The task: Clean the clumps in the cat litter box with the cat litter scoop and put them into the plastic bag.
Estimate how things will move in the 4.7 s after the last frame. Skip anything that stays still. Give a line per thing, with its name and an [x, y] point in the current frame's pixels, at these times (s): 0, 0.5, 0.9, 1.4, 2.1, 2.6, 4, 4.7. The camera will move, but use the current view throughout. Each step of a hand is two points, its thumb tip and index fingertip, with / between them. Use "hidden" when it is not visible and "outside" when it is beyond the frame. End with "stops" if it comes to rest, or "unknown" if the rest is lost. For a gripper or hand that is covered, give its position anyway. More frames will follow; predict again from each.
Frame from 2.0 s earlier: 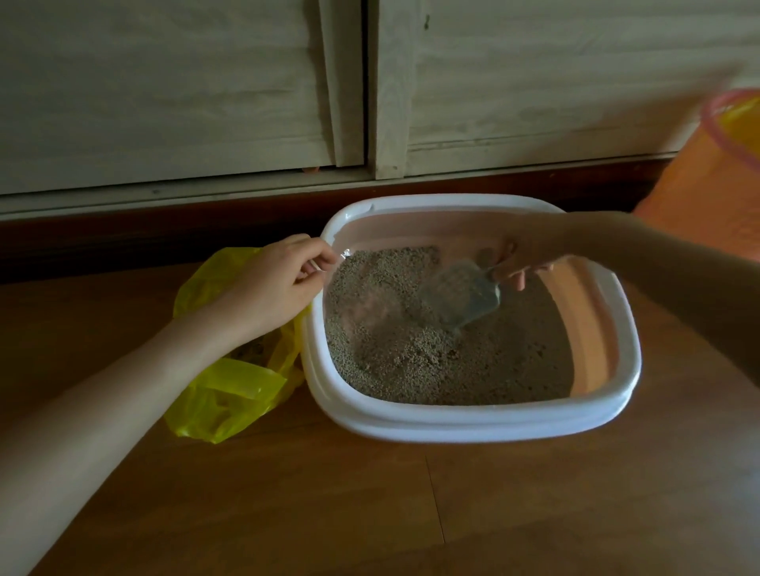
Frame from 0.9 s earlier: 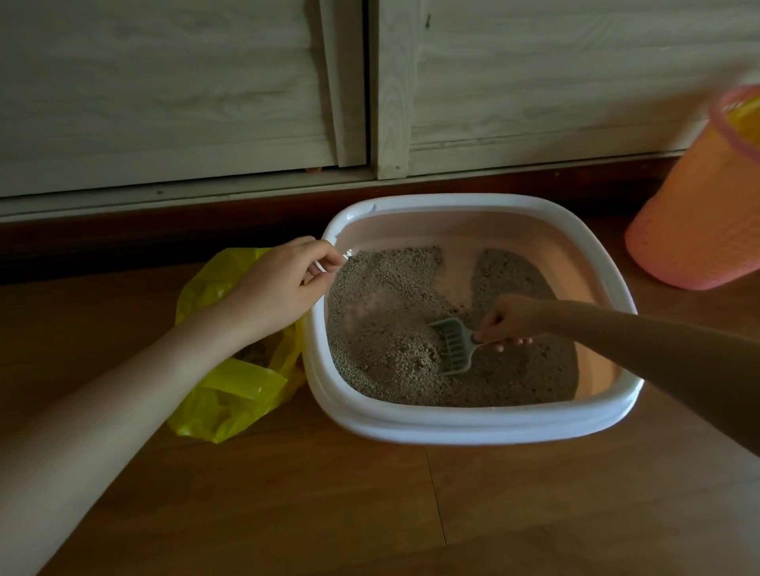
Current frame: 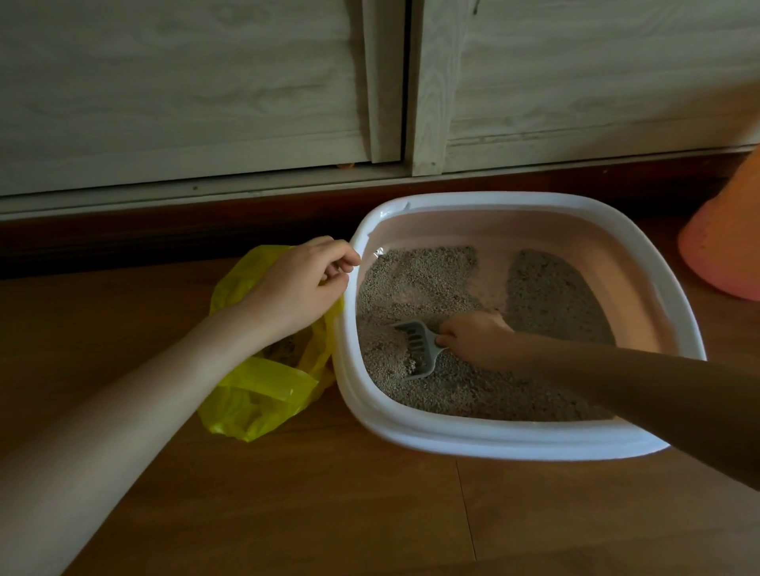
gray slotted cat litter scoop: [420, 348] [403, 350] [432, 314] [450, 314] [442, 310] [327, 292] [468, 281] [589, 363]
left hand: [344, 273]/[359, 264] [341, 270]/[353, 261] [350, 270]/[366, 262] [361, 276]/[375, 270] [328, 303]/[341, 261] [235, 265]/[242, 221] [303, 259]/[313, 221] [373, 301]/[389, 269]
right hand: [434, 333]/[444, 346] [428, 343]/[440, 359] [466, 321]/[483, 343] [488, 316]/[501, 342] [479, 310]/[494, 336] [371, 289]/[386, 317] [510, 276]/[529, 303] [605, 342]/[634, 345]

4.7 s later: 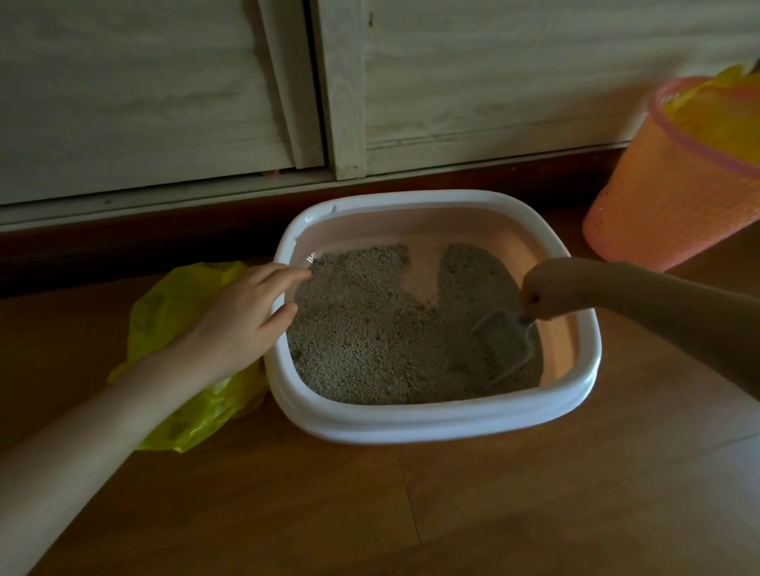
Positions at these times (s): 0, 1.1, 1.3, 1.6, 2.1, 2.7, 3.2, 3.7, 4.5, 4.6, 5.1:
gray slotted cat litter scoop: [506, 341] [356, 354] [352, 343] [333, 343] [345, 317] [398, 306] [347, 263] [225, 316] [205, 320] [212, 313] [345, 265]
left hand: [295, 301]/[310, 269] [269, 292]/[281, 265] [262, 294]/[275, 267] [253, 293]/[265, 265] [260, 291]/[273, 264] [285, 291]/[301, 268] [226, 264]/[238, 234] [137, 269]/[150, 237] [126, 270]/[141, 240] [132, 270]/[147, 239] [218, 255]/[231, 229]
right hand: [517, 321]/[540, 320] [377, 340]/[393, 359] [368, 323]/[381, 334] [355, 328]/[364, 343] [377, 312]/[382, 332] [433, 297]/[450, 322] [388, 255]/[401, 277] [250, 284]/[281, 291] [233, 313]/[257, 327] [247, 310]/[262, 324] [387, 275]/[393, 294]

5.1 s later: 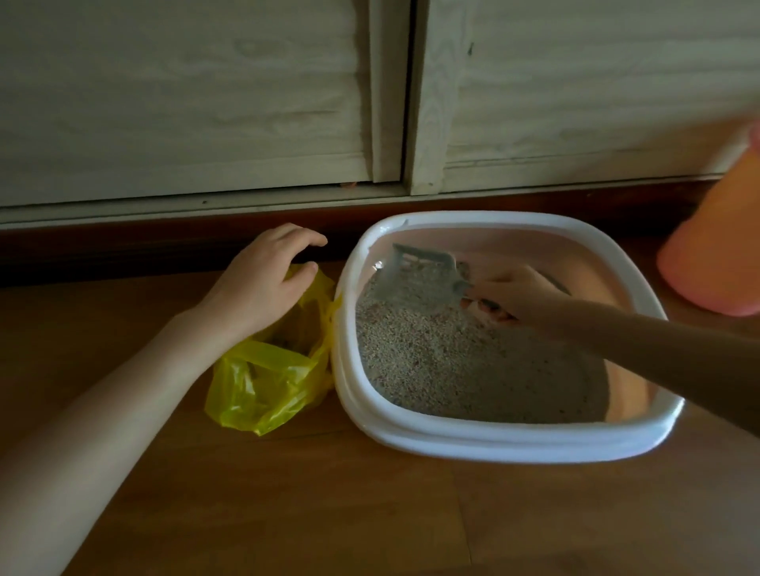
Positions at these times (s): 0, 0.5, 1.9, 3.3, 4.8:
gray slotted cat litter scoop: [425, 278] [427, 317] [420, 366] [501, 286] [533, 310]
left hand: [317, 258]/[328, 235] [327, 268]/[337, 246] [336, 277]/[348, 258] [360, 286]/[371, 269] [368, 288]/[380, 269]
right hand: [466, 291]/[470, 310] [497, 330]/[488, 326] [460, 345]/[426, 347] [533, 287]/[536, 292] [549, 300]/[555, 304]

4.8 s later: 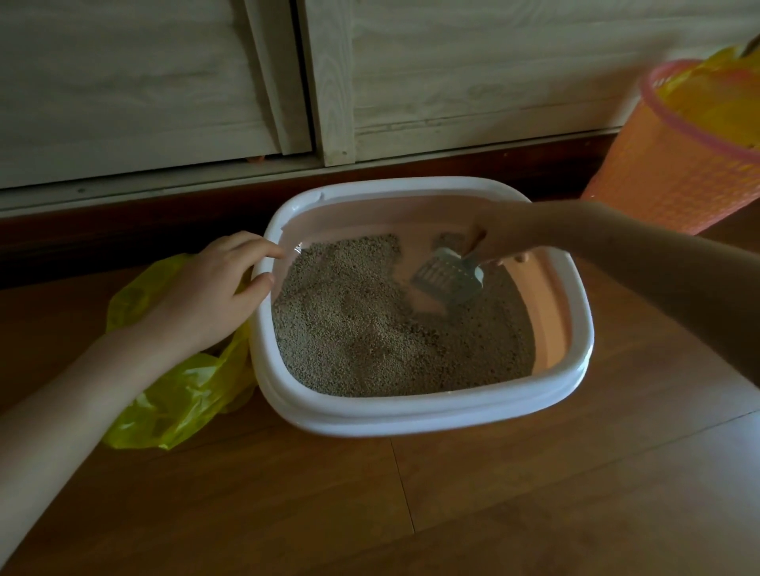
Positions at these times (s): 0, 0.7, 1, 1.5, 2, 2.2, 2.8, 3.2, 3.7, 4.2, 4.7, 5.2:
gray slotted cat litter scoop: [451, 276] [445, 323] [413, 331] [364, 311] [372, 308] [363, 312] [262, 254] [184, 310] [192, 314] [403, 267] [479, 333] [402, 351]
left hand: [269, 272]/[282, 249] [264, 273]/[276, 253] [261, 270]/[273, 253] [245, 266]/[259, 248] [250, 265]/[263, 249] [246, 265]/[260, 246] [158, 233]/[172, 208] [121, 230]/[136, 206] [138, 230]/[155, 206] [188, 235]/[204, 209] [224, 246]/[239, 223] [204, 252]/[220, 228]
right hand: [466, 264]/[471, 267] [468, 307]/[483, 315] [436, 324]/[441, 330] [405, 318]/[401, 333] [415, 311]/[416, 327] [408, 316]/[409, 331] [319, 254]/[317, 277] [259, 294]/[235, 287] [278, 307]/[246, 302] [432, 252]/[447, 268] [498, 306]/[527, 312] [425, 339]/[440, 355]

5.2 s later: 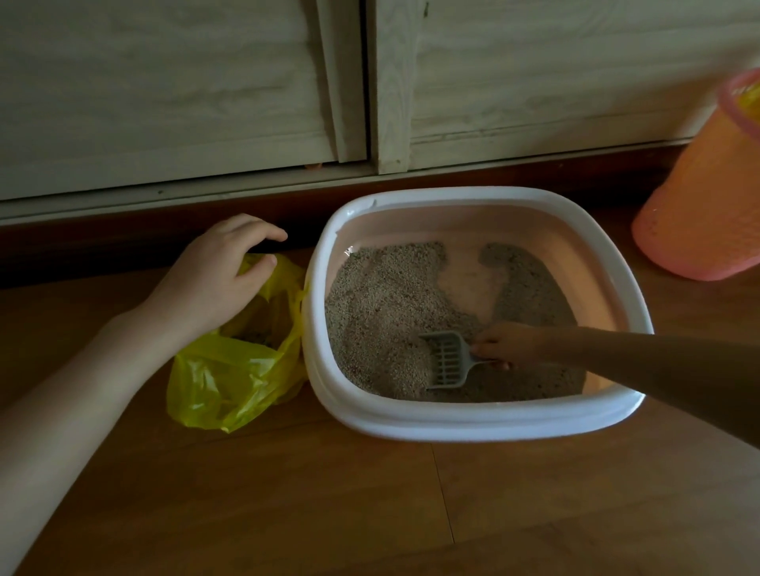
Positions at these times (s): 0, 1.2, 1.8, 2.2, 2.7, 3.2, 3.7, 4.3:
gray slotted cat litter scoop: [446, 359] [371, 290] [278, 305] [273, 286] [244, 289] [246, 289] [440, 272] [523, 330]
left hand: [274, 253]/[288, 231] [257, 238]/[269, 216] [217, 233]/[232, 210] [208, 237]/[221, 216] [194, 234]/[209, 211] [200, 232]/[214, 209] [252, 235]/[267, 211] [306, 258]/[318, 237]
right hand: [471, 349]/[485, 366] [413, 275]/[426, 302] [324, 272]/[349, 294] [322, 270]/[336, 281] [324, 290]/[321, 297] [340, 289]/[326, 294] [471, 259]/[487, 279] [541, 304]/[573, 315]

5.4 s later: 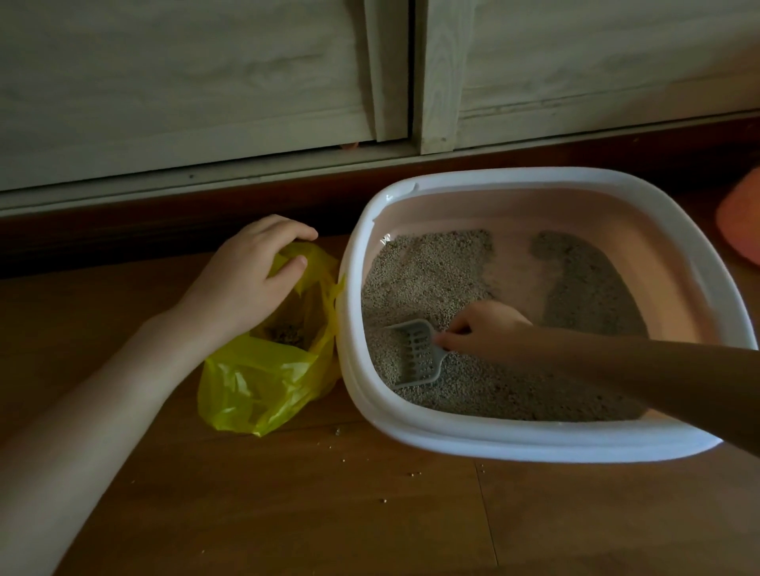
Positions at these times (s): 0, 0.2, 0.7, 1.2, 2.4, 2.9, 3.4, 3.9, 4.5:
gray slotted cat litter scoop: [417, 352] [417, 354] [449, 312] [443, 278] [493, 218] [583, 227] [569, 261] [528, 350] [397, 314]
left hand: [304, 253]/[318, 230] [299, 249]/[313, 225] [315, 246]/[329, 221] [305, 239]/[319, 212] [285, 229]/[300, 202] [371, 243]/[386, 218] [374, 246]/[387, 223] [355, 237]/[371, 214] [331, 239]/[346, 215]
right hand: [432, 334]/[452, 350] [436, 339]/[464, 360] [484, 304]/[515, 337] [487, 273]/[507, 311] [531, 242]/[528, 248] [625, 235]/[616, 238] [603, 273]/[600, 272] [565, 338]/[590, 341] [451, 310]/[442, 307]

